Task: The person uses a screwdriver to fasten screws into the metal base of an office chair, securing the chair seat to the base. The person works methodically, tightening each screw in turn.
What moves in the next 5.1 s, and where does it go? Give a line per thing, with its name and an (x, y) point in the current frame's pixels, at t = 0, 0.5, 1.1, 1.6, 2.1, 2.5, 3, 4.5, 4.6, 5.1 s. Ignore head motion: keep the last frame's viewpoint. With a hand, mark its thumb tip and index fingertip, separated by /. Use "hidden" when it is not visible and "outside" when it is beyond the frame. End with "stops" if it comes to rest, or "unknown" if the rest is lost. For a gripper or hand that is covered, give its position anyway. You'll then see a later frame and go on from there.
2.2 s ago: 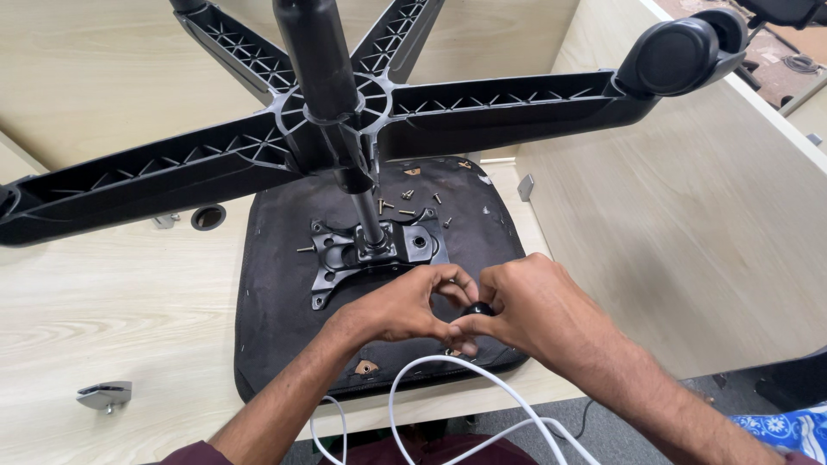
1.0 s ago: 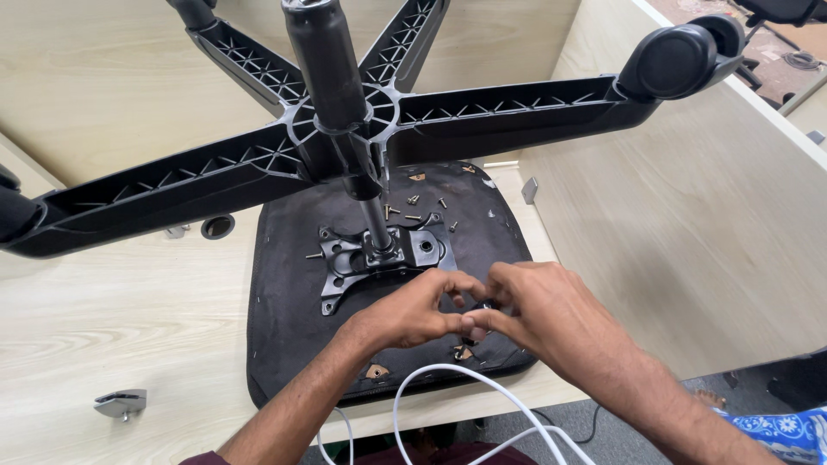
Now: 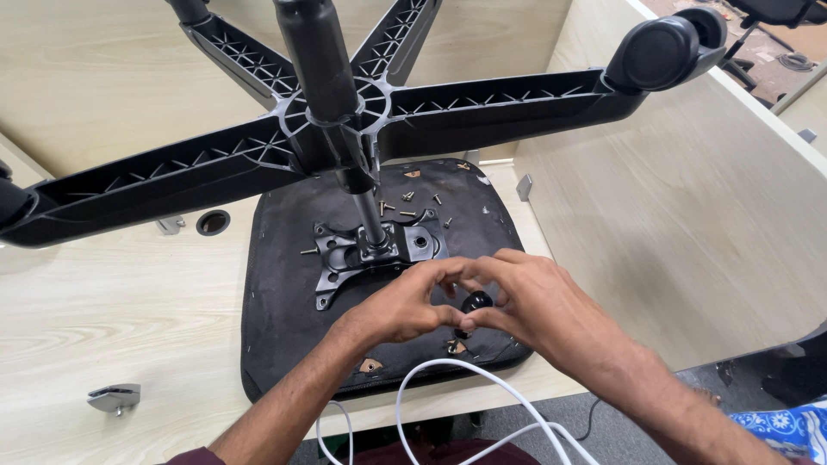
left hand: (475, 330)/(486, 283) (478, 332)/(483, 284) (479, 336)/(480, 297) (475, 335)/(488, 286) (473, 342)/(483, 294) (475, 324)/(484, 290) (470, 328)/(470, 281) (476, 325)/(484, 284) (475, 324)/(487, 289) (475, 331)/(478, 310)
right hand: (466, 324)/(464, 282) (464, 327)/(462, 283) (461, 318)/(460, 295) (470, 323)/(483, 290) (465, 318)/(485, 295) (470, 301)/(457, 287) (462, 315)/(458, 288) (456, 321)/(453, 288) (470, 322)/(467, 293) (477, 321)/(462, 298)

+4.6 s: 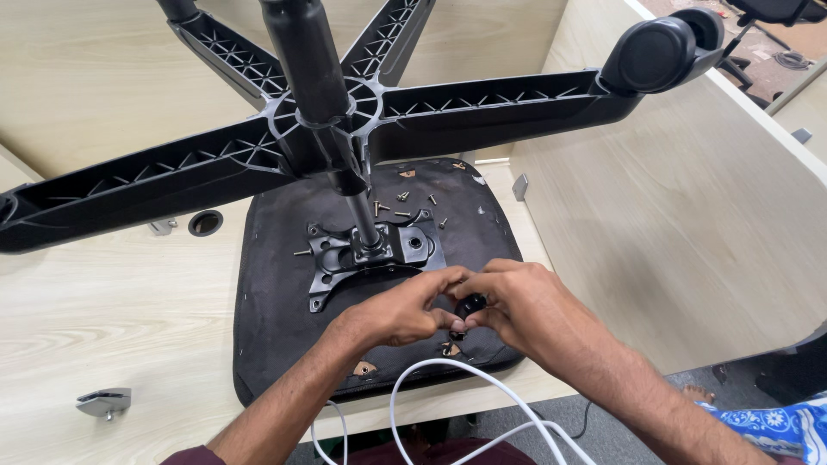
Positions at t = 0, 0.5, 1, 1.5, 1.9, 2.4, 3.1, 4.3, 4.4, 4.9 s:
left hand: (468, 330)/(481, 293) (469, 337)/(472, 315) (470, 331)/(475, 296) (475, 352)/(483, 308) (481, 348)/(486, 307) (476, 337)/(472, 306) (473, 350)/(474, 297) (471, 335)/(477, 302) (468, 333)/(478, 300) (468, 349)/(472, 301)
right hand: (463, 329)/(460, 298) (470, 327)/(455, 304) (460, 327)/(472, 296) (452, 323)/(489, 306) (463, 338)/(468, 303) (458, 331)/(460, 305) (454, 317)/(481, 305) (463, 325)/(492, 313) (458, 322)/(492, 317) (442, 334)/(445, 293)

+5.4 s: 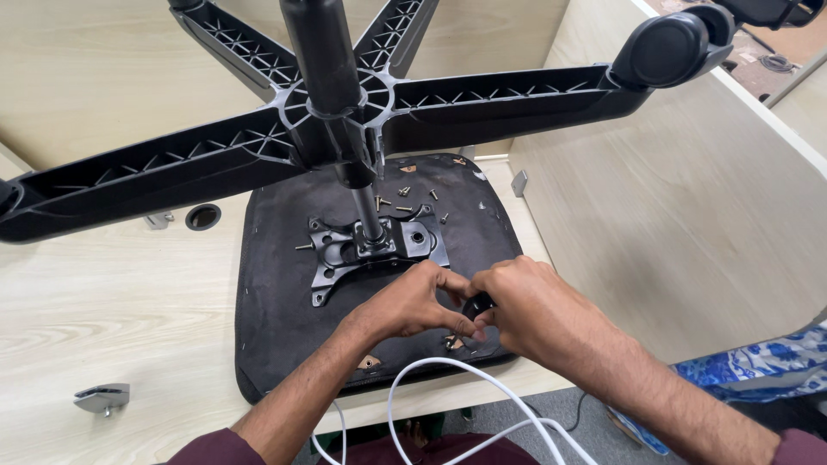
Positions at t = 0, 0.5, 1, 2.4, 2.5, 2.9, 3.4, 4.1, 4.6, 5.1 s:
black-handled screwdriver: (477, 307) (477, 302) (475, 293) (423, 318) (422, 321) (426, 327) (408, 294) (395, 305) (383, 308) (367, 303)
left hand: (477, 345)/(475, 317) (468, 341)/(473, 306) (337, 317)/(330, 303) (371, 355)/(369, 341) (365, 357)/(366, 346) (367, 362)/(363, 353) (369, 366)/(368, 356) (372, 366)/(367, 357) (370, 367)/(367, 356) (370, 363)/(362, 337)
right hand: (496, 320)/(478, 301) (477, 317)/(479, 293) (455, 314)/(464, 303) (444, 335)/(450, 327) (444, 338)/(450, 328) (447, 344)/(454, 335) (417, 333)/(423, 319) (380, 336)/(379, 321) (377, 335)/(363, 323) (354, 343)/(371, 312)

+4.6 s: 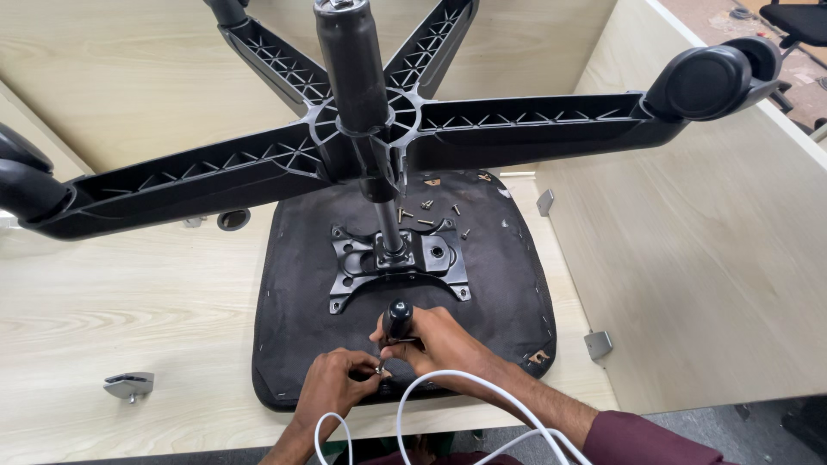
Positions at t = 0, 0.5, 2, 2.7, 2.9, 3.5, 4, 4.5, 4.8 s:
black-handled screwdriver: (397, 323) (381, 317) (377, 319) (374, 318) (380, 314) (376, 311) (373, 319) stops
left hand: (381, 379)/(378, 369) (381, 376)/(375, 349) (378, 353)/(381, 336) (381, 368)/(386, 319) (388, 354)/(384, 326) (383, 344)/(384, 299) (380, 347)/(386, 312) (378, 354)/(387, 297) (390, 366)/(391, 311)
right hand: (389, 349)/(377, 337) (366, 357)/(384, 326) (363, 343)/(353, 316) (364, 345)/(376, 314) (354, 336)/(383, 310) (356, 332)/(368, 298) (358, 348)/(372, 309) (357, 369)/(372, 312) (360, 349)/(384, 314)

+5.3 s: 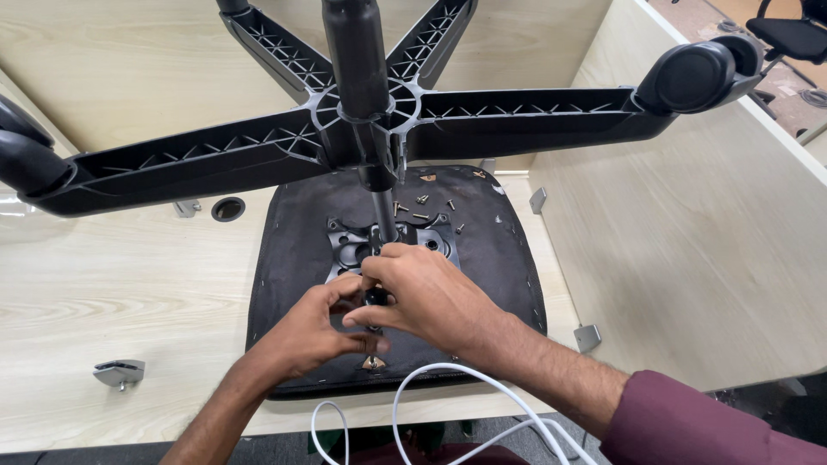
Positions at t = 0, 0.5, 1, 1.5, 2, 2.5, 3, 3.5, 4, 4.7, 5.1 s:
left hand: (386, 353)/(387, 307) (380, 355)/(391, 315) (374, 348)/(385, 305) (374, 361)/(383, 315) (375, 359)/(387, 305) (372, 338)/(380, 299) (384, 334)/(384, 298) (384, 342)/(383, 303) (384, 343)/(383, 307) (391, 347)/(388, 293) (369, 336)/(382, 269)
right hand: (354, 326)/(377, 294) (357, 338)/(381, 305) (364, 338)/(361, 309) (365, 334)/(379, 302) (360, 335)/(365, 307) (365, 322)/(350, 310) (369, 314)/(362, 291) (365, 333)/(361, 304) (380, 316)/(357, 309) (367, 319)/(364, 289) (359, 327)/(350, 302)

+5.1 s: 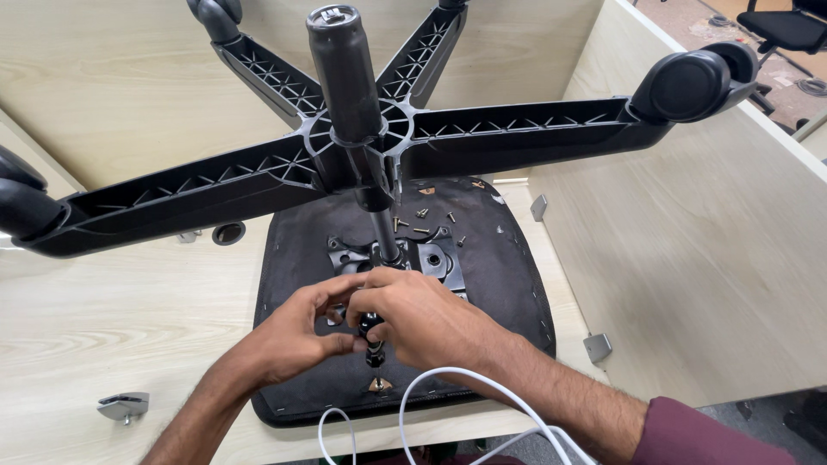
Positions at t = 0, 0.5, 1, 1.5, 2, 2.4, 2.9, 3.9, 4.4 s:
left hand: (368, 353)/(379, 284) (367, 348)/(382, 301) (374, 359)/(388, 301) (391, 365)/(385, 326) (384, 356)/(384, 309) (392, 371)/(380, 320) (388, 369)/(385, 316) (382, 379)/(375, 337) (380, 385)/(375, 345)
right hand: (357, 346)/(347, 321) (356, 366)/(334, 329) (363, 367)/(356, 330) (366, 365)/(353, 325) (361, 363)/(345, 313) (364, 357)/(369, 324) (358, 360)/(381, 331) (355, 362)/(374, 328) (364, 365)/(372, 334)

